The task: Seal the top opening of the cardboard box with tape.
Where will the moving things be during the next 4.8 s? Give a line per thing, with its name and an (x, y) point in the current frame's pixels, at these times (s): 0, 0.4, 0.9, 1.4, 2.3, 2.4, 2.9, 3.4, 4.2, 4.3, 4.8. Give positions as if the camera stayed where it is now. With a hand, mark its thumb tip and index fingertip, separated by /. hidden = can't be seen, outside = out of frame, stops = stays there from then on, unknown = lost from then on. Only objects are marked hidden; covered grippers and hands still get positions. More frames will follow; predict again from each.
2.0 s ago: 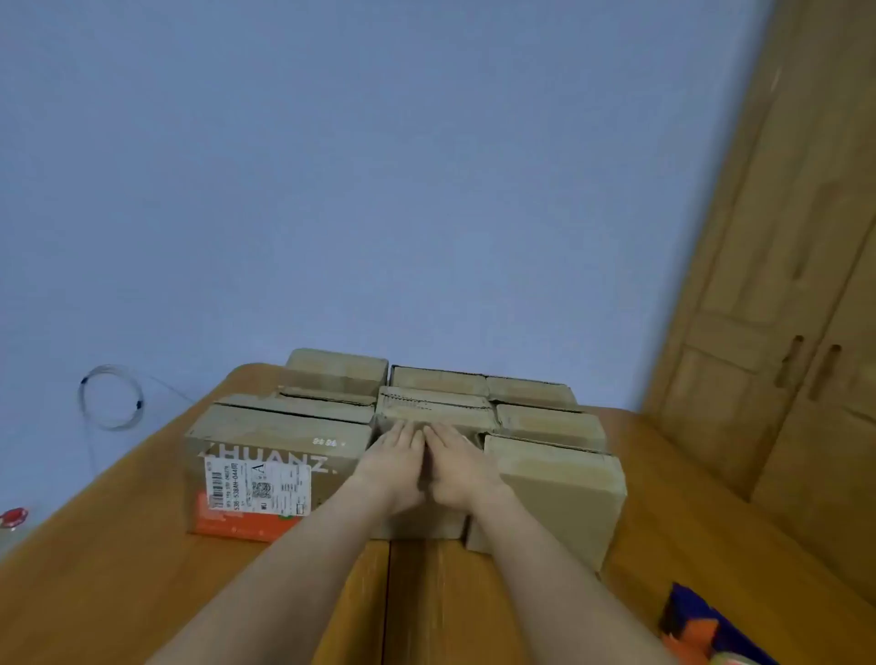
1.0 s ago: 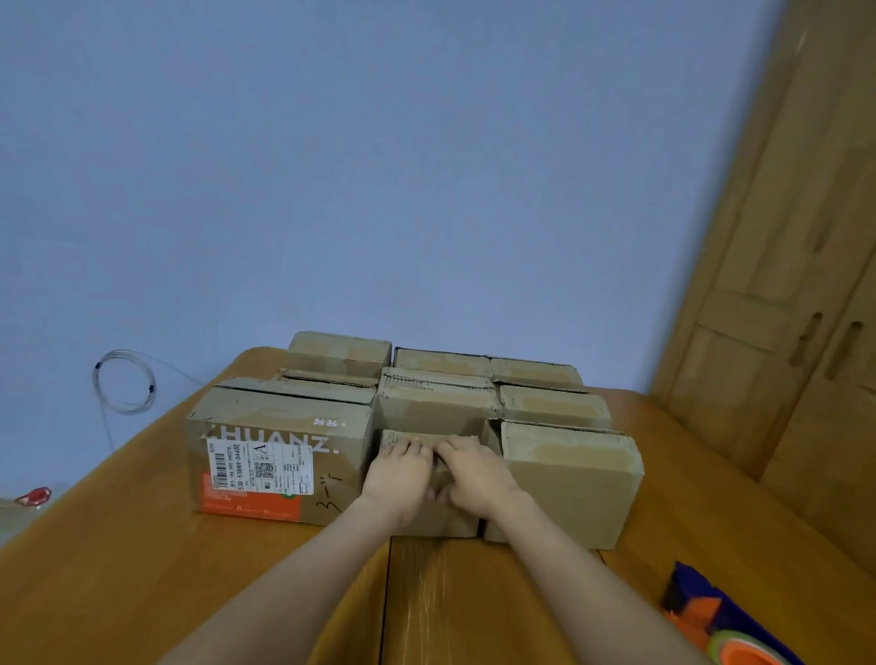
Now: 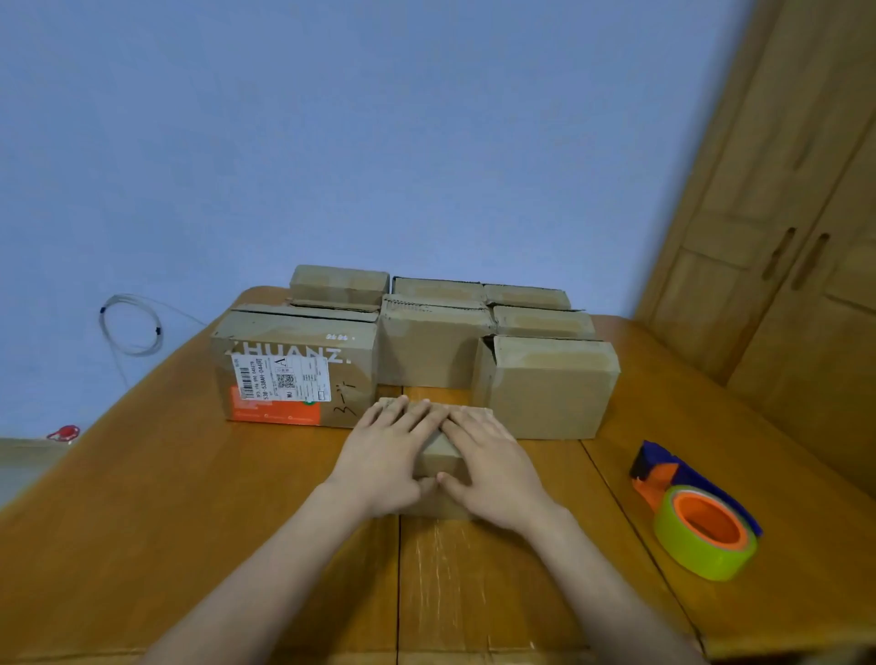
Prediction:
small cardboard box: (431, 462) (436, 460) (452, 463) stops
blue and orange tape dispenser with tape roll: (695, 511) (695, 511) (695, 511) (663, 508) (537, 409) (533, 405) (529, 407) (531, 409) (523, 399) (521, 397) (513, 390)
left hand: (449, 468)/(448, 393) (442, 470)/(441, 398) (445, 475)/(440, 400) (460, 478)/(450, 408) (480, 345)/(486, 398) (483, 354)/(486, 395) (479, 377)/(486, 399) (487, 380)/(490, 402) (476, 398)/(474, 416) (476, 401)/(471, 421) (451, 383)/(444, 398)
right hand: (431, 466)/(434, 403) (432, 464)/(437, 409) (667, 479)/(650, 418) (660, 511)/(671, 481) (557, 397)/(513, 345) (561, 388)/(517, 343) (556, 395)/(510, 345) (559, 404)/(519, 348) (546, 382)/(505, 347) (546, 379)/(501, 346) (543, 376)/(497, 341)

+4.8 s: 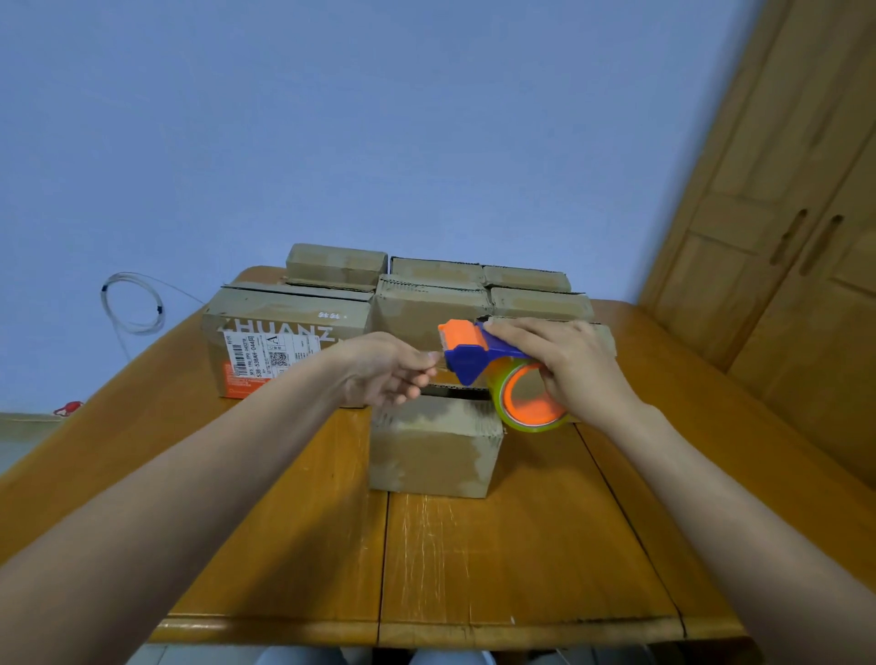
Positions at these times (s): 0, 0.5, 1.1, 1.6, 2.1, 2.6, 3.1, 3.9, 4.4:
small cardboard box: (435, 443) (435, 443) (435, 443) (435, 443) (435, 443) (435, 443) (435, 443) (435, 443) (455, 445)
blue and orange tape dispenser with tape roll: (509, 372) (612, 397) (624, 388) (624, 387) (601, 407) (581, 428) (574, 438) stops
left hand: (440, 361)/(432, 376) (329, 363)/(316, 382) (348, 351)/(349, 348) (367, 369)/(354, 379) (346, 371)/(341, 366) (344, 378)/(338, 364) (329, 390)/(329, 417) (379, 449)/(378, 431) (520, 422)/(487, 346)
right hand: (535, 356)/(488, 319) (626, 403)/(583, 355) (645, 394)/(627, 337) (642, 399)/(634, 342) (615, 420)/(602, 366) (594, 449)/(579, 391) (591, 462)/(576, 403) (583, 462)/(568, 403) (581, 455)/(570, 403)

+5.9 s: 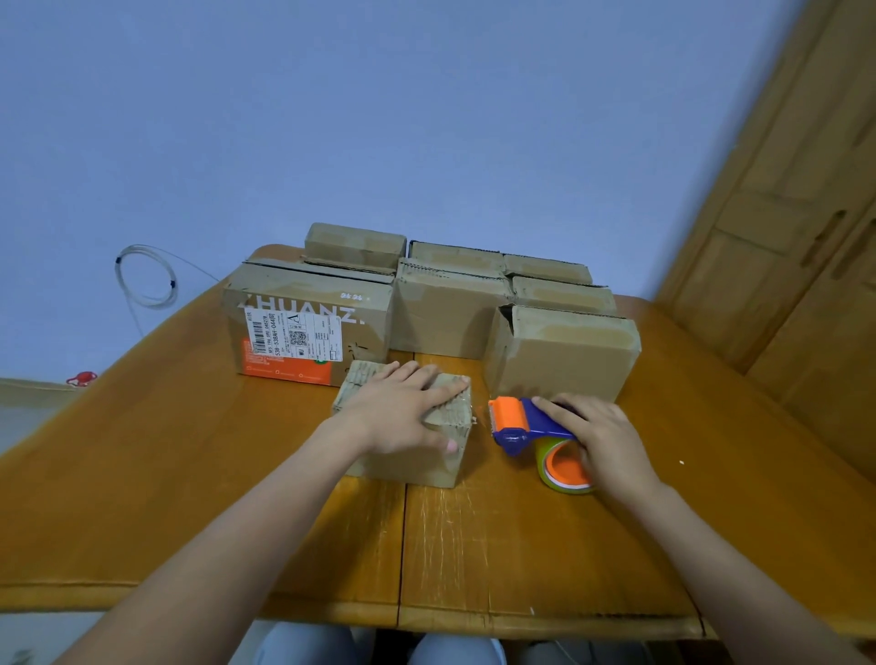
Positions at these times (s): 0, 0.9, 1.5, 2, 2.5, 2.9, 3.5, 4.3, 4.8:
small cardboard box: (404, 426) (404, 429) (406, 437) (405, 440) (405, 429) (406, 427) (423, 425) (416, 421) (405, 419)
blue and orange tape dispenser with tape roll: (546, 439) (520, 403) (531, 392) (534, 421) (532, 445) (532, 450) (557, 419) (549, 422) (544, 461)
left hand: (461, 440)/(470, 371) (462, 435)/(468, 368) (462, 434)/(467, 368) (462, 435)/(467, 370) (460, 435)/(466, 369) (460, 435)/(466, 370) (476, 440)/(467, 369) (461, 448)/(465, 368) (440, 449)/(456, 377)
right hand: (568, 446)/(542, 396) (527, 392)/(496, 372) (517, 374)/(489, 356) (520, 403)/(480, 371) (523, 429)/(485, 386) (520, 431)/(488, 389) (523, 432)/(478, 428) (560, 416)/(542, 353) (559, 443)/(520, 395)

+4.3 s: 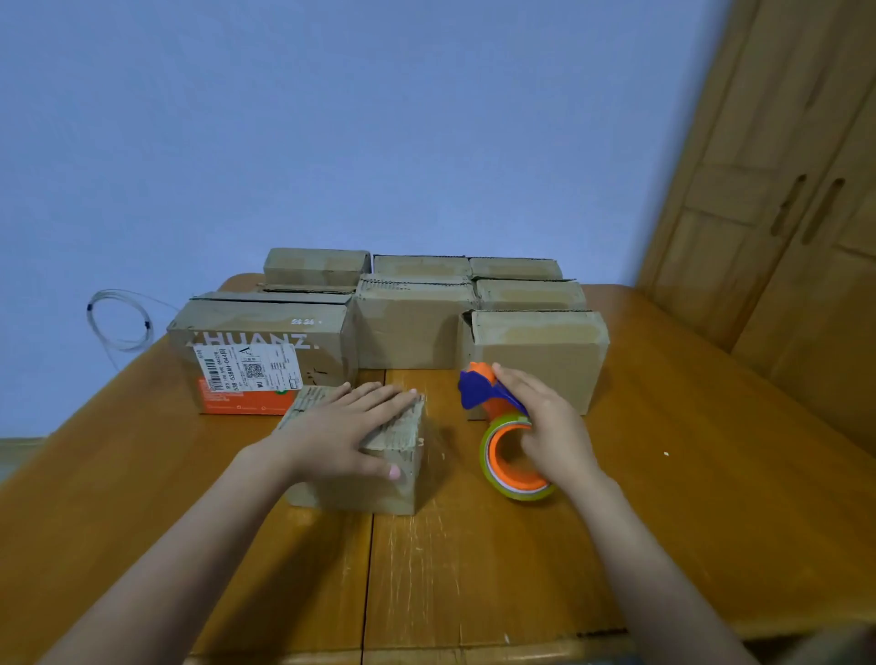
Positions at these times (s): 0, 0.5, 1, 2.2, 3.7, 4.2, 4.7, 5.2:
small cardboard box: (353, 451) (346, 450) (341, 447) (339, 441) (414, 490) stops
blue and orange tape dispenser with tape roll: (511, 431) (514, 470) (514, 470) (514, 470) (513, 362) (511, 370) (492, 373) (495, 370)
left hand: (411, 471)/(419, 383) (391, 475)/(412, 394) (393, 468)/(410, 389) (403, 450)/(405, 378) (454, 321)/(473, 347) (423, 355)/(452, 374) (425, 378)/(429, 385) (421, 369)/(430, 376)
right hand: (527, 421)/(500, 358) (530, 449)/(487, 403) (402, 456)/(416, 403) (455, 447)/(440, 417) (558, 376)/(510, 303) (564, 374)/(509, 312) (541, 364)/(490, 312) (519, 365)/(478, 323)

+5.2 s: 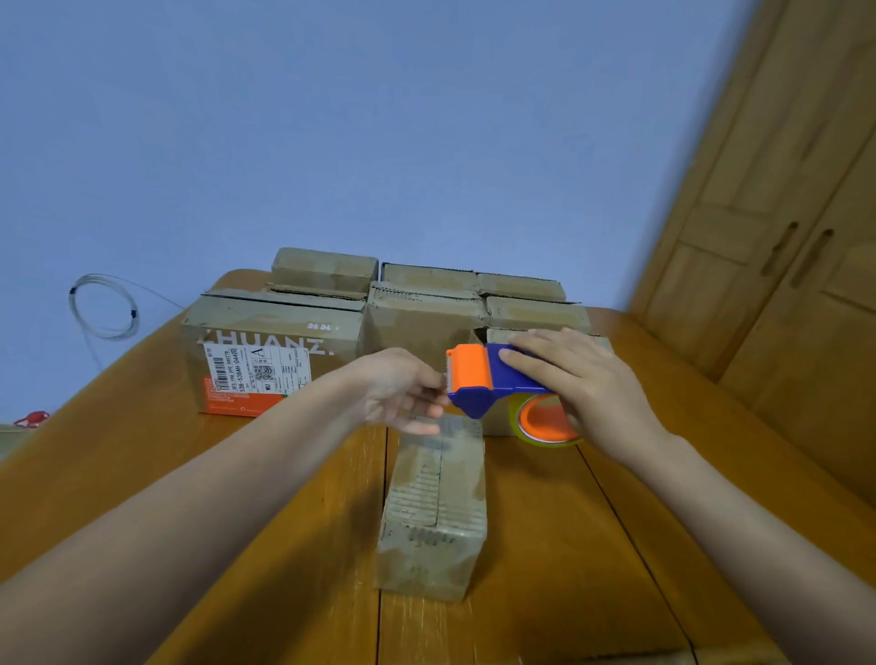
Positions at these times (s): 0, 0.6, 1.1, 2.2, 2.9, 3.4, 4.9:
small cardboard box: (434, 509) (434, 509) (434, 509) (434, 509) (434, 509) (434, 509) (381, 495)
blue and orange tape dispenser with tape roll: (519, 391) (557, 407) (584, 419) (585, 408) (579, 424) (570, 443) (514, 499)
left hand: (446, 385)/(455, 392) (399, 380)/(394, 396) (382, 383)/(373, 401) (381, 382)/(377, 378) (378, 386)/(375, 389) (374, 401)/(374, 408) (465, 441)/(406, 373)
right hand: (541, 387)/(508, 343) (579, 402)/(545, 362) (601, 430)/(573, 382) (595, 426)/(575, 370) (591, 445)/(567, 387) (583, 458)/(559, 403) (519, 526)/(489, 450)

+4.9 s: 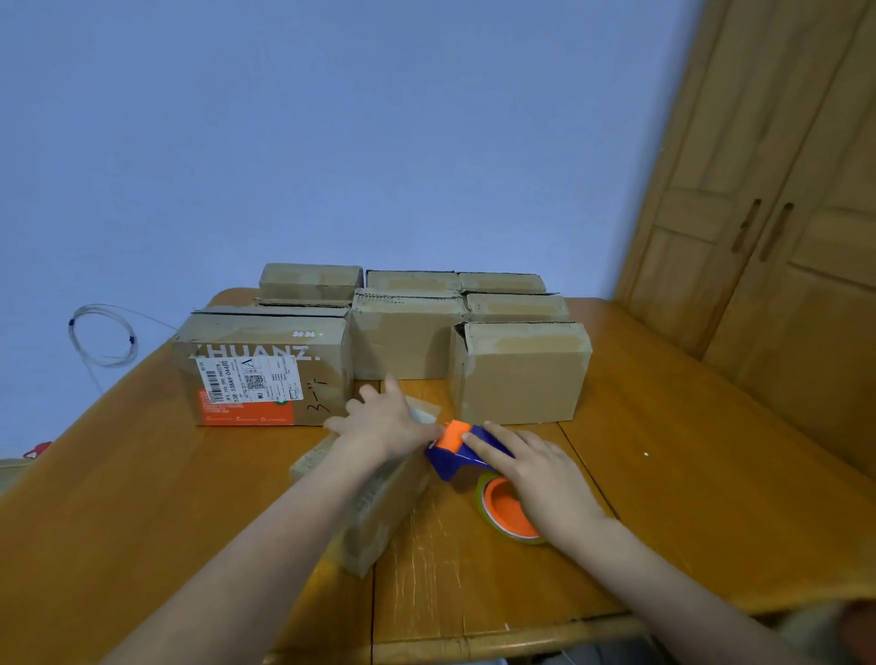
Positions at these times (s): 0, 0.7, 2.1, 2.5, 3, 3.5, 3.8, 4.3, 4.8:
small cardboard box: (367, 484) (364, 486) (351, 471) stops
blue and orange tape dispenser with tape roll: (495, 480) (500, 430) (525, 475) stops
left hand: (446, 430)/(388, 371) (440, 420)/(386, 359) (426, 478)/(413, 383) (428, 480)/(414, 386) (426, 484)/(416, 386) (425, 482)/(415, 386) (429, 485)/(417, 384) (421, 494)/(415, 373) (420, 492)/(418, 378)
right hand: (504, 507)/(471, 437) (476, 430)/(452, 410) (448, 458)/(424, 410) (429, 486)/(407, 436) (414, 418)/(407, 411) (424, 428)/(411, 416) (432, 455)/(412, 420) (420, 459)/(419, 467) (410, 458)/(421, 450)

